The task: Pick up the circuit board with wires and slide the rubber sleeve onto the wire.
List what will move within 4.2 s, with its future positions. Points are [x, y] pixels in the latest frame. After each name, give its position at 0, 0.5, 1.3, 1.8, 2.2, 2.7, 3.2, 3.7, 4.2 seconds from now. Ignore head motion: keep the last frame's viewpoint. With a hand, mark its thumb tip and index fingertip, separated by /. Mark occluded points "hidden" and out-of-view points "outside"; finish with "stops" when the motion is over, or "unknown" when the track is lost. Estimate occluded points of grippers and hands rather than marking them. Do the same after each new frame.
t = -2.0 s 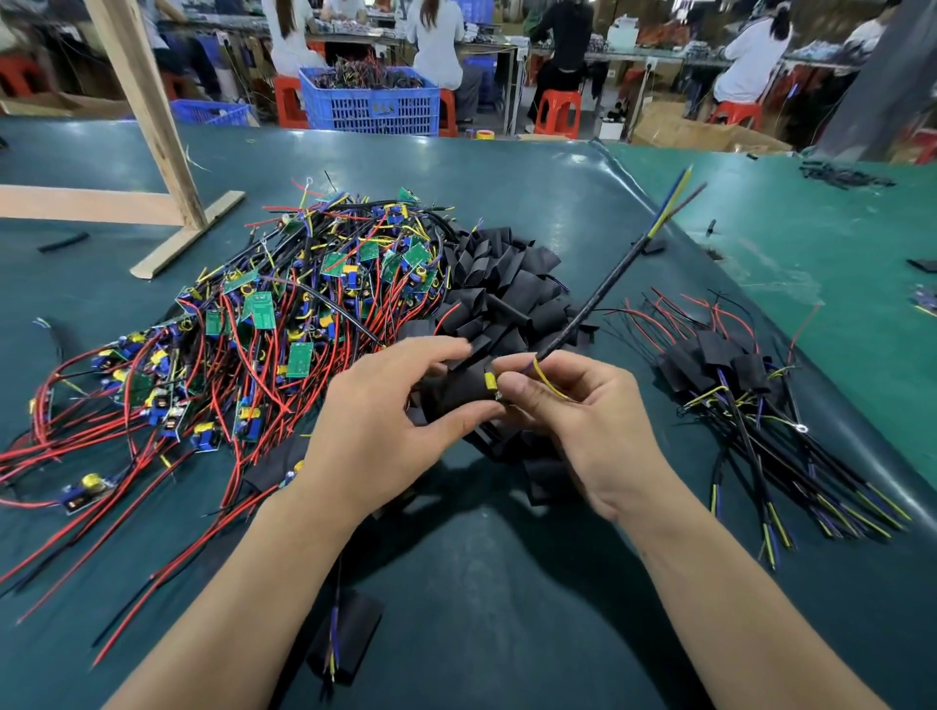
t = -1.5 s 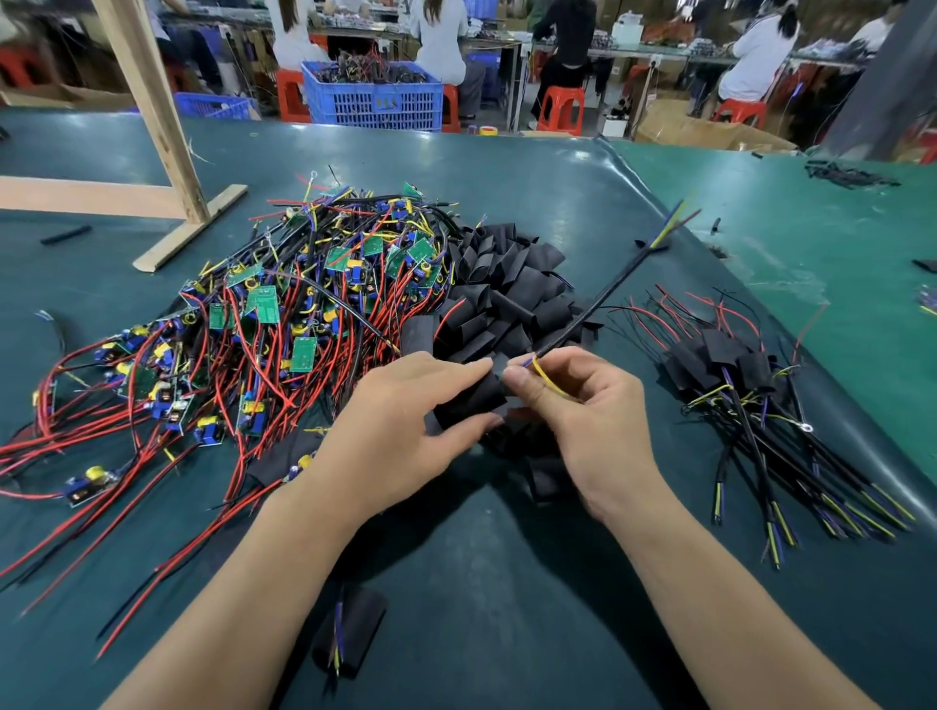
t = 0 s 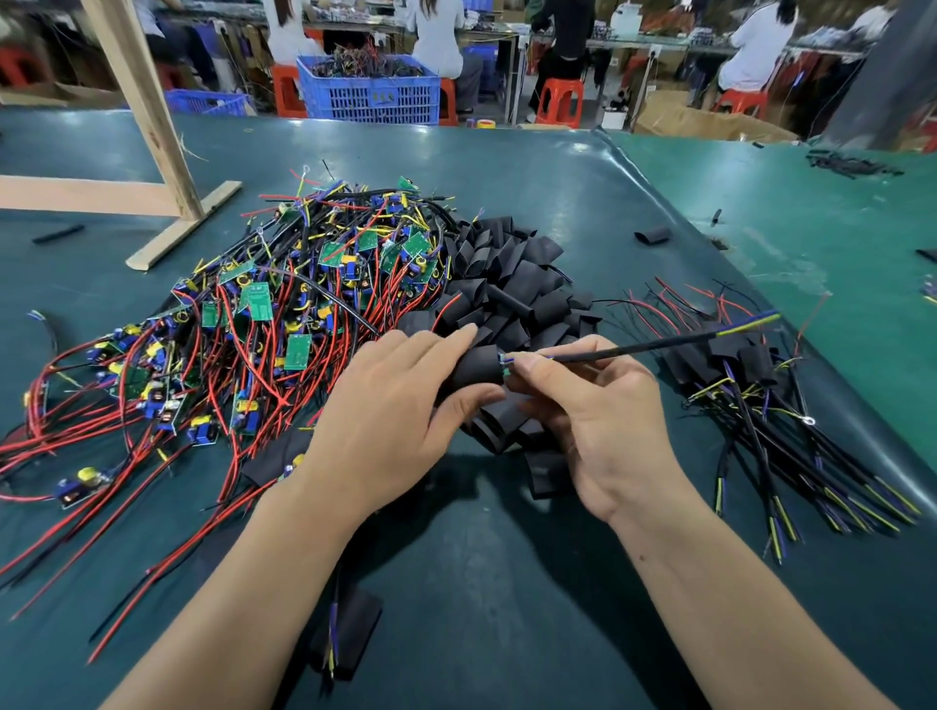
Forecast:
circuit board with wires: [505, 366] [514, 375] [505, 375] [518, 362] [512, 371] [514, 359] [488, 359] [441, 385] [444, 398]
black rubber sleeve: [476, 369] [488, 378] [481, 373] [488, 365] [487, 368] [478, 352] [458, 355] [421, 359] [423, 381]
left hand: [495, 385]/[470, 329] [507, 398]/[482, 337] [489, 381]/[473, 337] [489, 372]/[474, 337] [492, 377]/[479, 333] [490, 350]/[452, 315] [438, 314]/[486, 331] [403, 297]/[441, 330] [406, 322]/[425, 355]
right hand: [508, 364]/[540, 365] [515, 367]/[543, 375] [498, 372]/[533, 383] [521, 356]/[554, 370] [510, 368]/[545, 381] [520, 356]/[556, 375] [500, 373]/[527, 390] [451, 405]/[469, 421] [464, 397]/[474, 425]

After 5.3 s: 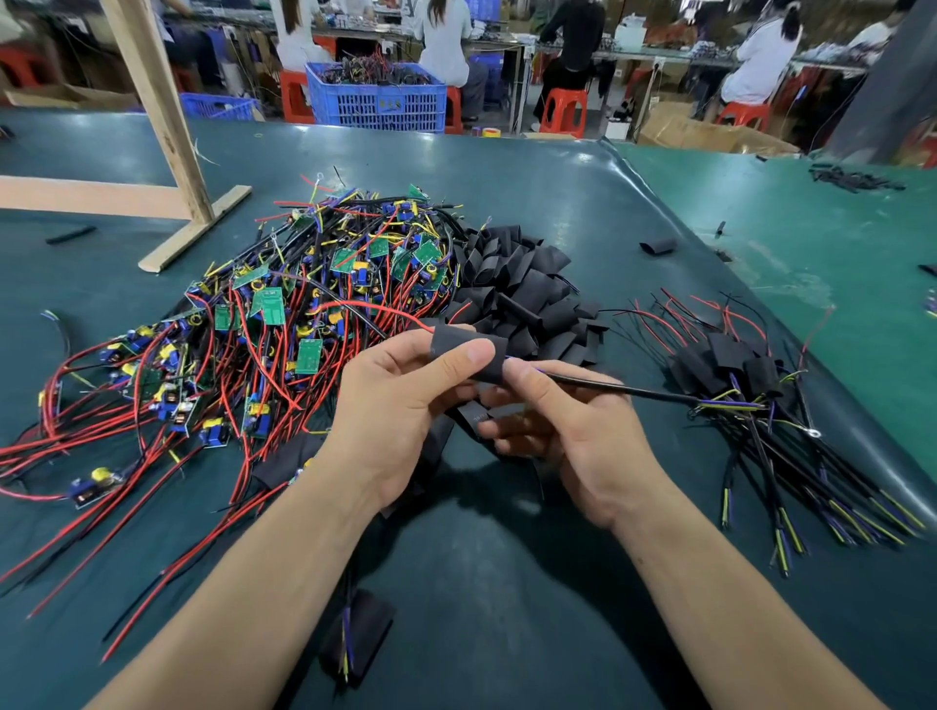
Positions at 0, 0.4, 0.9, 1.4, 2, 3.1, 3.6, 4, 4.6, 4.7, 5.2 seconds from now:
circuit board with wires: [502, 366] [528, 351] hidden hidden hidden hidden hidden hidden hidden hidden hidden
black rubber sleeve: [468, 353] [502, 341] hidden hidden hidden hidden hidden hidden hidden hidden hidden
circuit board with wires: hidden hidden hidden hidden hidden [463, 444] [460, 431] [610, 340] [608, 342] [609, 340] [632, 351]
left hand: [485, 351]/[483, 341] [467, 324]/[492, 338] [419, 313]/[443, 331] [410, 376]/[389, 358] [355, 353]/[365, 352] [447, 330]/[442, 321] [445, 351]/[456, 340] [469, 392]/[453, 378] [465, 437]/[462, 354] [472, 427]/[460, 360] [462, 450]/[454, 405]
right hand: [510, 369]/[495, 368] [527, 356]/[521, 368] [720, 340]/[720, 333] [596, 344]/[583, 354] [550, 369]/[543, 378] [501, 396]/[499, 398] [479, 427]/[460, 411] [629, 320]/[618, 321] [599, 333]/[615, 312] [603, 333]/[617, 307] [598, 351]/[615, 329]

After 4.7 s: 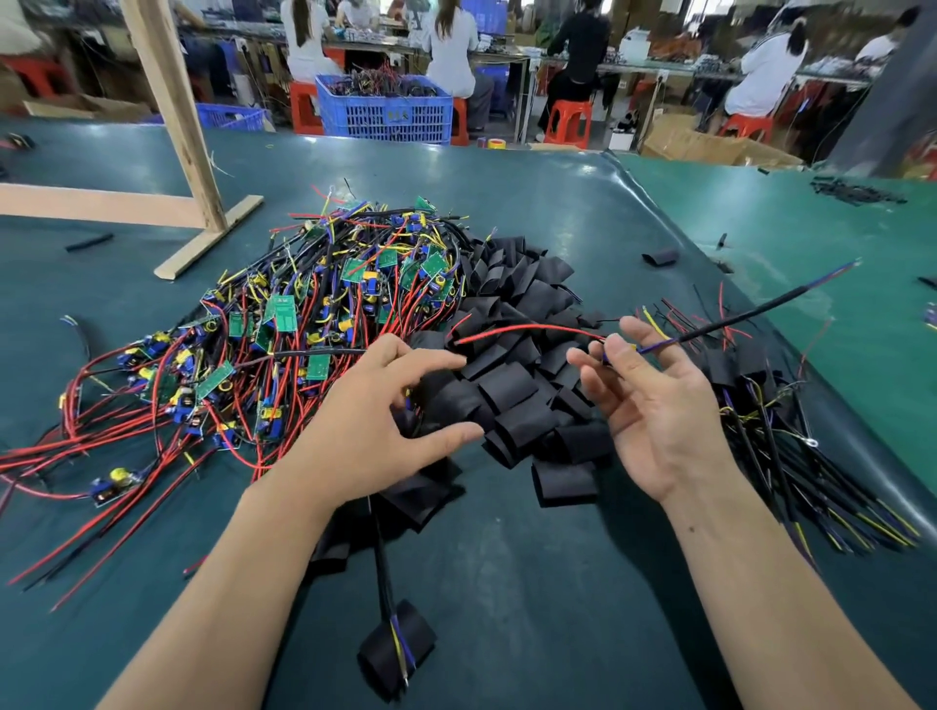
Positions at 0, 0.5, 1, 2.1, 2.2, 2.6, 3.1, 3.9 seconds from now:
circuit board with wires: [611, 350] [633, 361] [630, 363] [660, 357] [647, 362] [657, 360] [649, 361] [657, 363]
black rubber sleeve: hidden [433, 431] [427, 383] [442, 383] stops
left hand: [478, 433]/[466, 368] [467, 455]/[460, 412] [453, 395]/[450, 355] [471, 404]/[462, 355] [474, 406]/[464, 357] [473, 402]/[463, 356] [468, 396]/[454, 349] [471, 395]/[461, 348]
right hand: [605, 343]/[619, 318] [600, 361]/[617, 340] [600, 367]/[613, 344] [607, 357]/[623, 342] [597, 361]/[611, 345] [606, 354]/[622, 348] [594, 367]/[611, 362] [609, 367]/[630, 362]

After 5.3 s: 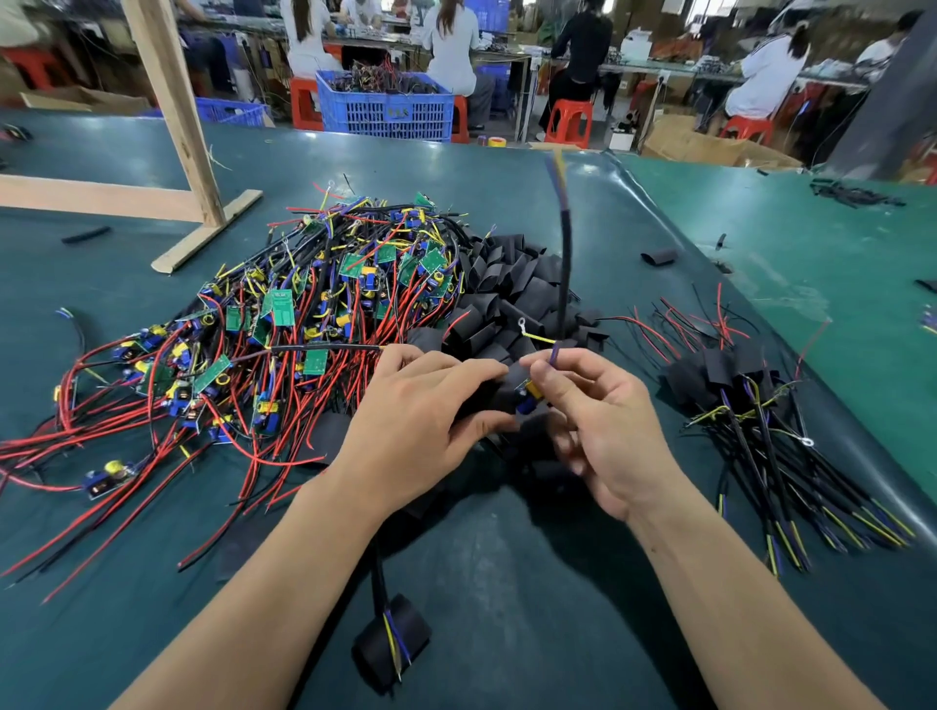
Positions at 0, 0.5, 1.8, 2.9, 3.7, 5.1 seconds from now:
right hand: [529, 367]/[521, 366] [534, 371]/[533, 363] [528, 410]/[529, 404] [534, 398]/[533, 395] [536, 398]/[533, 391] [512, 403]/[526, 395]

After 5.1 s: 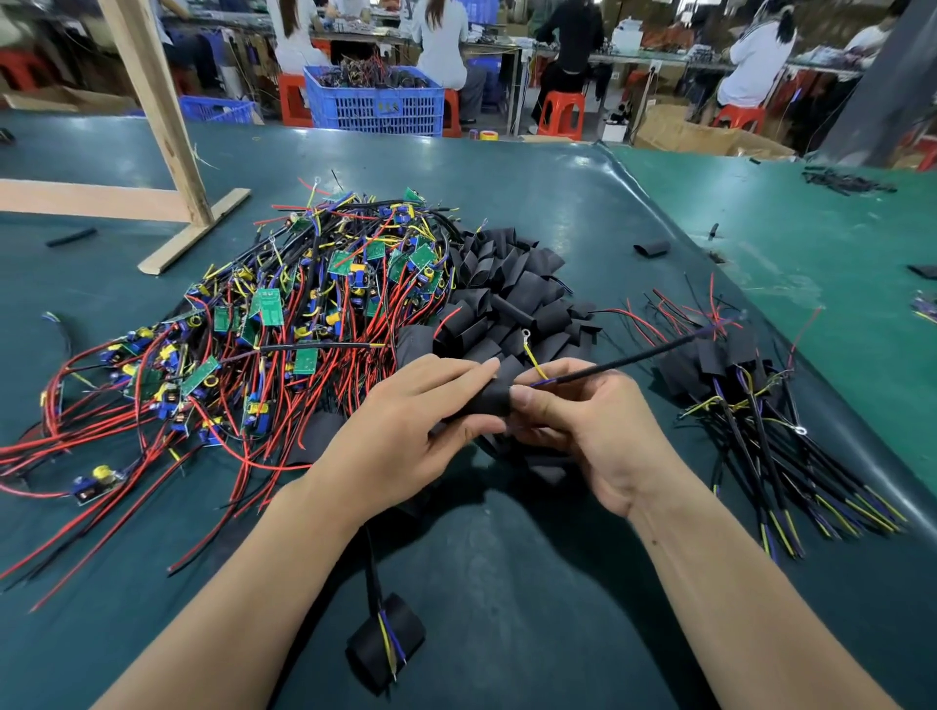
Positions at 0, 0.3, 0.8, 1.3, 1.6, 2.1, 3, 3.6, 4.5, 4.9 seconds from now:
circuit board with wires: [512, 391] [508, 385] [498, 390] [506, 378] [507, 381] [537, 358] hidden hidden hidden hidden
black rubber sleeve: [490, 391] [483, 386] [471, 394] [474, 382] [475, 387] [515, 356] hidden hidden hidden hidden
sleeved circuit board with wires: hidden hidden hidden hidden hidden hidden hidden hidden [370, 387] [351, 351]
bunch of sleeved wire assemblies: [738, 397] [738, 397] [738, 397] [738, 397] [738, 397] [738, 397] [738, 397] [761, 393] stops
left hand: [499, 420]/[491, 357] [490, 414]/[487, 356] [489, 414]/[486, 360] [491, 406]/[471, 353] [489, 415]/[467, 364] [485, 385]/[449, 326] [423, 355]/[422, 350] [418, 384]/[413, 360] [351, 321]/[347, 320] [297, 284]/[291, 294]
right hand: [504, 399]/[517, 390] [516, 383]/[518, 375] [522, 374]/[521, 368] [540, 357]/[542, 357] [539, 361]/[540, 359] [542, 352]/[541, 361] [644, 356]/[636, 351] [666, 368]/[660, 364] [629, 368]/[623, 362] [624, 353]/[613, 354]

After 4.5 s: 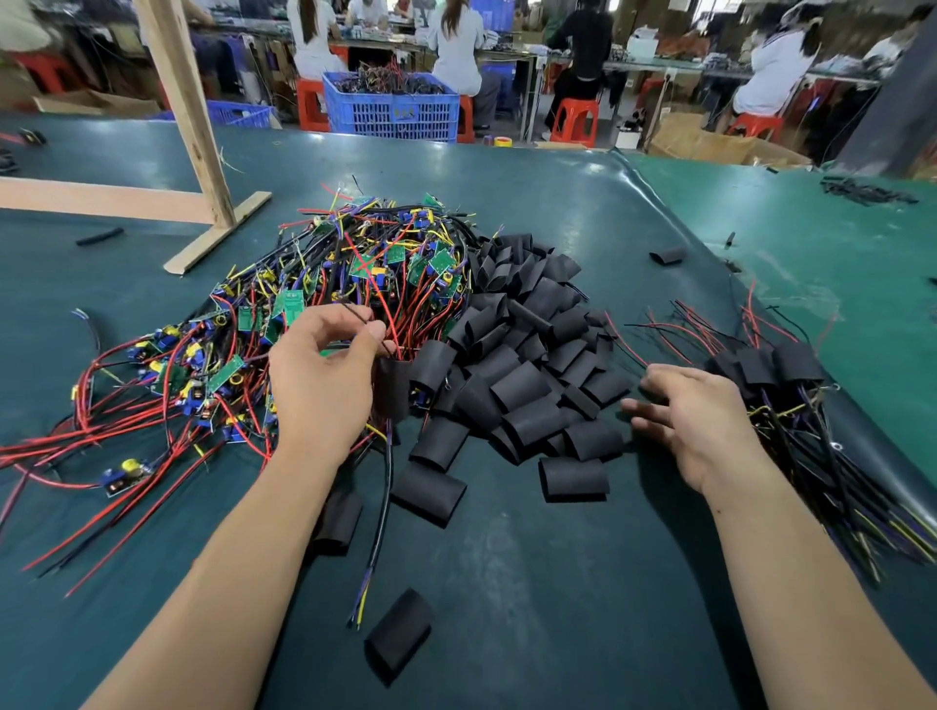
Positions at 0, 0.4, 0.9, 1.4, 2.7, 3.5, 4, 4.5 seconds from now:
sleeved circuit board with wires: [391, 388] [374, 352] [515, 346] [651, 340] [618, 359] [609, 357] [674, 336] [670, 341]
black rubber sleeve: hidden hidden hidden [445, 387] [471, 400] [463, 405] [457, 394] [465, 402]
left hand: [373, 323]/[370, 322] [324, 286]/[318, 296] [463, 332]/[453, 342] [465, 382]/[456, 362] [524, 381]/[521, 365] [511, 392]/[517, 373] [497, 394]/[492, 338] [520, 428]/[504, 370]
right hand: [646, 376]/[640, 369] [642, 360]/[631, 361] [524, 375]/[525, 319] [677, 306]/[663, 320] [560, 367]/[581, 343] [549, 363]/[534, 362] [590, 351]/[599, 331] [585, 344]/[595, 330]

